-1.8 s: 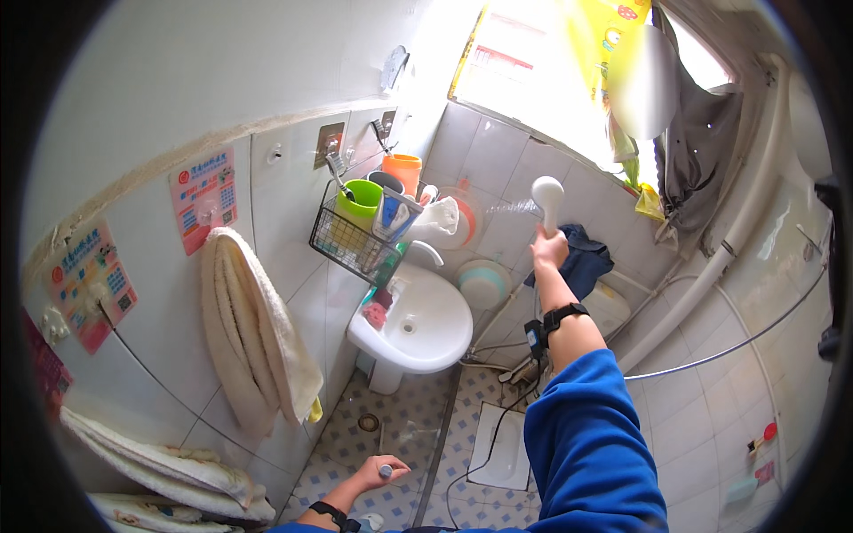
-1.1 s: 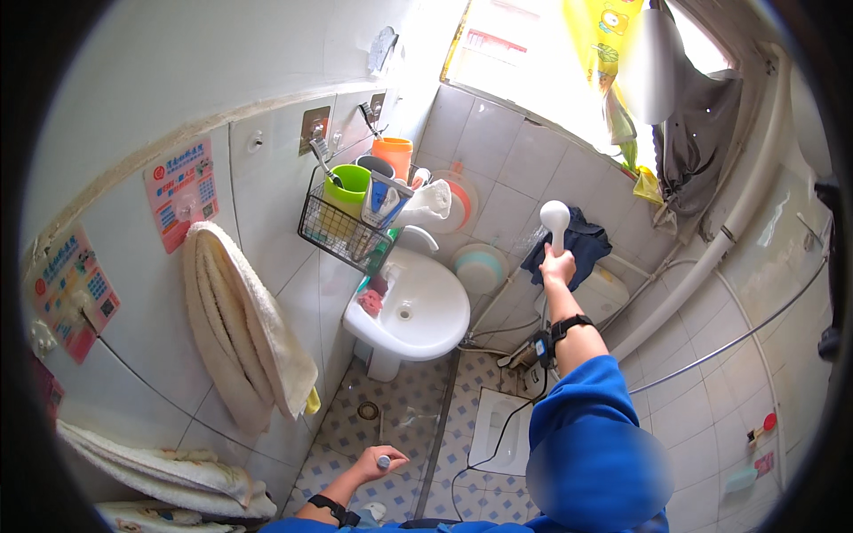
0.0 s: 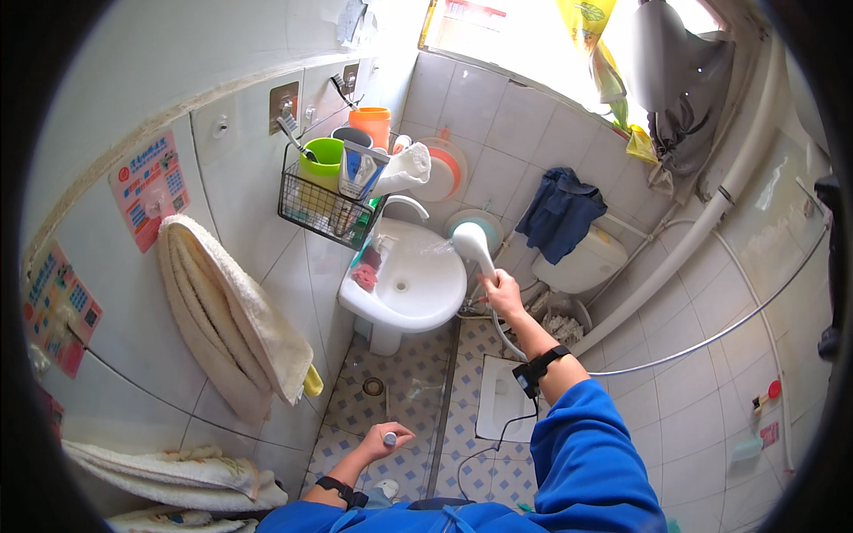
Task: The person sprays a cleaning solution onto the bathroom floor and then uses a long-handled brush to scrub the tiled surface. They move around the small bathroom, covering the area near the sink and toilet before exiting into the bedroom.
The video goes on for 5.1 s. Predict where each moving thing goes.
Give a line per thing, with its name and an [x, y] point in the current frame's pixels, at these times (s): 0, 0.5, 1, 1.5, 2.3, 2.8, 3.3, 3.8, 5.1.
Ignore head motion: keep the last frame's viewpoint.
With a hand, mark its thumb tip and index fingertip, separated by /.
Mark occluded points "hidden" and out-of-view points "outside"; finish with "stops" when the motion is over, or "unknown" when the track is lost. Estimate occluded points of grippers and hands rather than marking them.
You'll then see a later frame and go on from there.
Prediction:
white handheld shower head: [476, 248] [486, 294] [527, 315] [562, 300] [595, 286] [598, 286] [612, 325] [777, 396] [775, 434]
long-handled floor squeegee: [389, 429] [391, 428] [430, 421] [521, 369] [593, 325] [598, 327] [612, 355] [538, 371] [606, 376]
left hand: [411, 438]/[411, 436] [410, 440]/[410, 437] [452, 425]/[453, 420] [530, 373]/[542, 354] [605, 329]/[607, 319] [615, 326]/[614, 314] [622, 364]/[626, 347] [545, 384]/[556, 372] [606, 391]/[614, 387]
right hand: [480, 275]/[483, 278] [495, 317]/[503, 317] [526, 335]/[531, 340] [562, 319]/[565, 326] [705, 278]/[726, 267] [805, 266]/[818, 247] [638, 336]/[641, 338] [770, 386]/[773, 391] [567, 405]/[547, 415]

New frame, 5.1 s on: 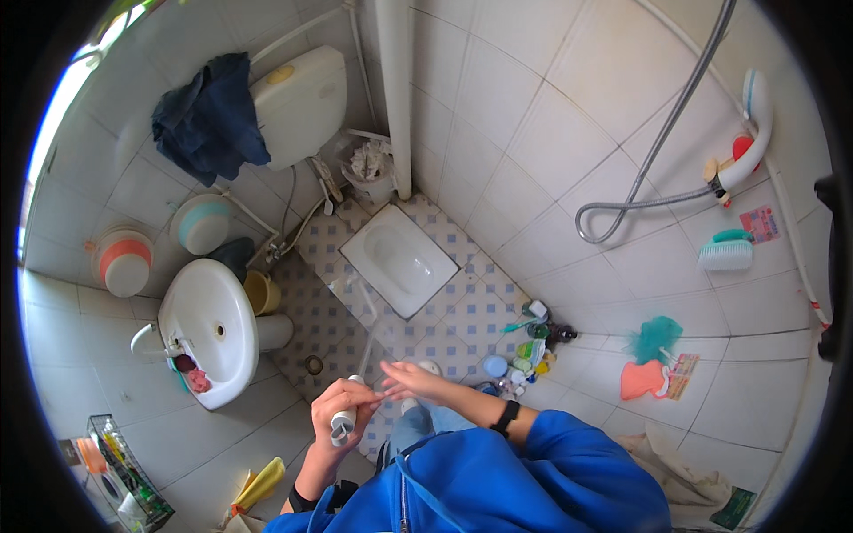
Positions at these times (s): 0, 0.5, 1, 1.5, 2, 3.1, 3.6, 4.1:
long-handled floor squeegee: [355, 389] [461, 348] [477, 355] [439, 402] [349, 460] [465, 421] [467, 411] [483, 400]
left hand: [375, 400]/[375, 397] [418, 440]/[428, 417] [448, 402]/[455, 408] [411, 447]/[419, 453] [332, 501]/[341, 500] [436, 460]/[442, 461] [441, 452]/[446, 453] [456, 439]/[457, 451]
right hand: [385, 362]/[384, 374] [439, 355]/[435, 358] [467, 361]/[473, 364] [425, 417]/[435, 410] [343, 462]/[344, 466] [451, 422]/[450, 430] [452, 414]/[454, 418] [466, 404]/[469, 408]

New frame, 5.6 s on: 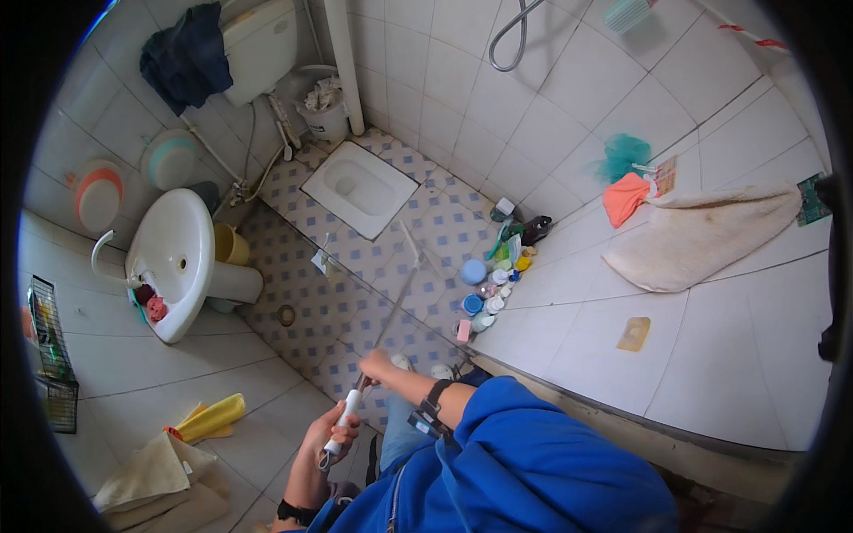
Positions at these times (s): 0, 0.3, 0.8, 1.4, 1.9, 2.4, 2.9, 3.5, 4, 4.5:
long-handled floor squeegee: [381, 337] [411, 330] [426, 324] [415, 336] [350, 379] [400, 374] [393, 371] [380, 332] [311, 350] [362, 283]
left hand: [338, 402]/[353, 408] [364, 389]/[375, 400] [391, 380]/[403, 383] [379, 395]/[390, 400] [337, 440]/[345, 432] [349, 419]/[362, 412] [342, 412]/[353, 412] [339, 394]/[354, 396] [292, 397]/[305, 399] [328, 338]/[344, 340]
right hand: [361, 362]/[364, 369] [389, 355]/[391, 360] [408, 348]/[409, 356] [395, 361]/[394, 369] [341, 401]/[344, 411] [375, 390]/[371, 393] [370, 386]/[365, 389] [365, 351]/[365, 358] [311, 366]/[309, 375] [352, 293]/[358, 309]

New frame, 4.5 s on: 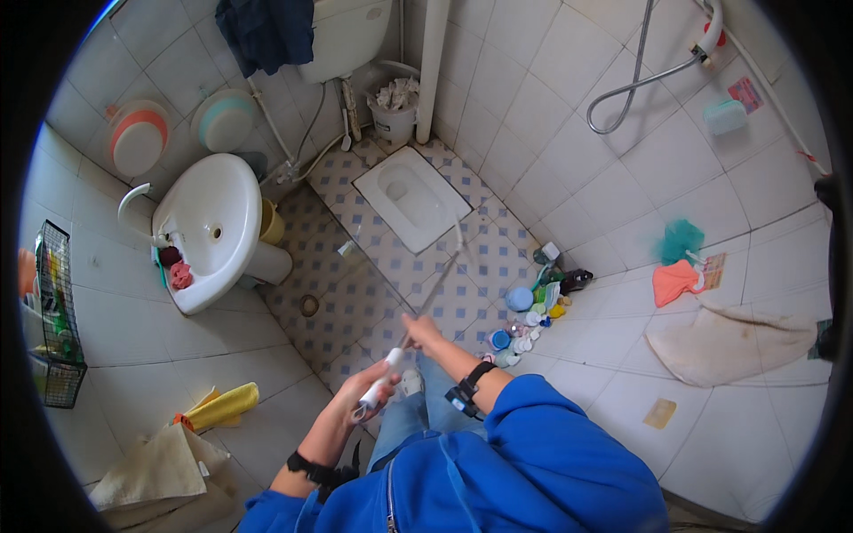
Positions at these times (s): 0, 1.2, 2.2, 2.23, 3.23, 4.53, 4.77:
long-handled floor squeegee: [421, 312] [334, 314] [451, 216] [451, 212] [434, 176] [442, 203] [429, 208]
left hand: [383, 365]/[395, 367] [312, 372]/[315, 364] [449, 246]/[447, 247] [449, 241]/[447, 242] [417, 198]/[422, 202] [421, 231]/[425, 232] [406, 233]/[409, 233]
right hand: [404, 315]/[406, 332] [318, 348]/[320, 359] [448, 240]/[448, 242] [447, 235]/[447, 238] [425, 197]/[423, 202] [428, 223]/[424, 228] [413, 229]/[410, 232]

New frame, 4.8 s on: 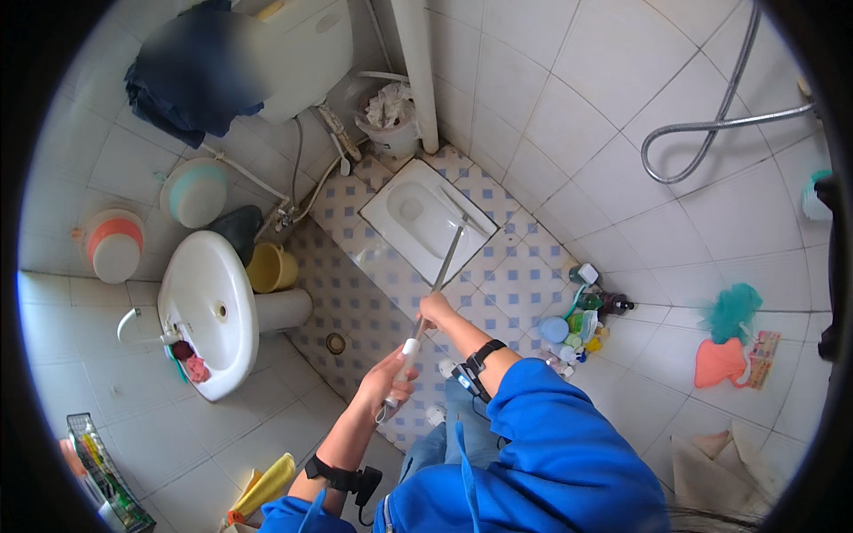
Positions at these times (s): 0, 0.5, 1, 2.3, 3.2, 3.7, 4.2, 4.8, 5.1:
long-handled floor squeegee: [436, 288] [423, 293] [435, 288] [339, 285] [344, 362] [357, 367] [391, 381] [343, 413] [342, 387]
left hand: [403, 355]/[410, 342] [391, 362]/[397, 349] [402, 362]/[406, 350] [331, 345]/[338, 332] [336, 440]/[344, 428] [341, 445]/[347, 432] [356, 462]/[365, 446] [319, 493]/[321, 477] [304, 471]/[314, 455]
right hand: [423, 300]/[420, 305] [406, 304]/[402, 307] [416, 310]/[412, 318] [350, 287]/[355, 298] [356, 389]/[358, 384] [370, 398]/[367, 393] [383, 384]/[380, 397] [333, 430]/[333, 439] [330, 393]/[332, 409]

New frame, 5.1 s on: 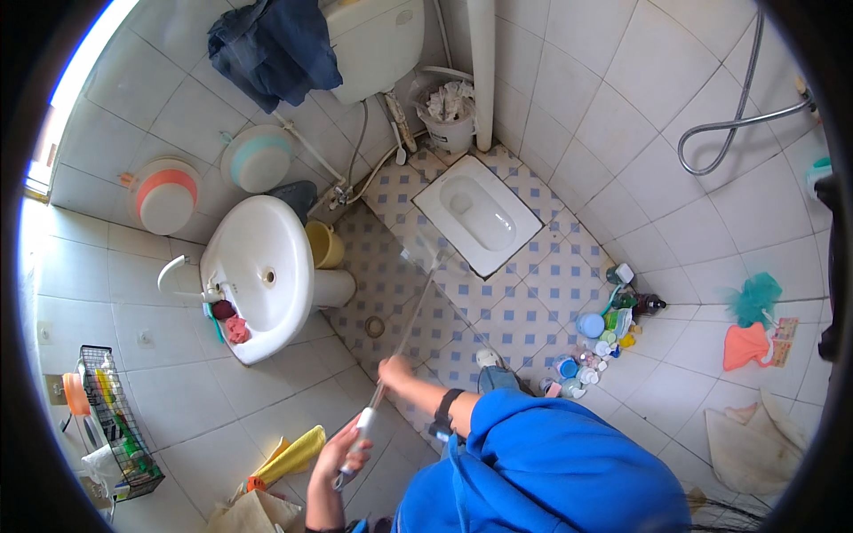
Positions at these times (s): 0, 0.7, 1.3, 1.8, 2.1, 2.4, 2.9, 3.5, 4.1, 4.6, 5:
long-handled floor squeegee: [399, 350] [381, 362] [401, 261] [387, 321] [416, 328] [429, 308] [399, 366] [546, 324] [368, 406] [427, 346] [434, 330]
left hand: [354, 430]/[364, 416] [342, 444]/[350, 434] [382, 310]/[393, 319] [383, 375]/[397, 385] [387, 406]/[399, 403] [403, 371]/[413, 384] [367, 439]/[375, 428] [517, 379]/[518, 370] [352, 469]/[353, 455] [388, 417]/[394, 404] [398, 394]/[403, 384]
right hand: [381, 360]/[380, 377] [359, 389]/[360, 397] [388, 278]/[396, 280] [390, 357]/[388, 355] [398, 351]/[403, 363] [405, 336]/[409, 345] [376, 391]/[378, 404] [526, 338]/[526, 346] [358, 426]/[356, 435] [406, 361]/[405, 375] [409, 349]/[408, 359]

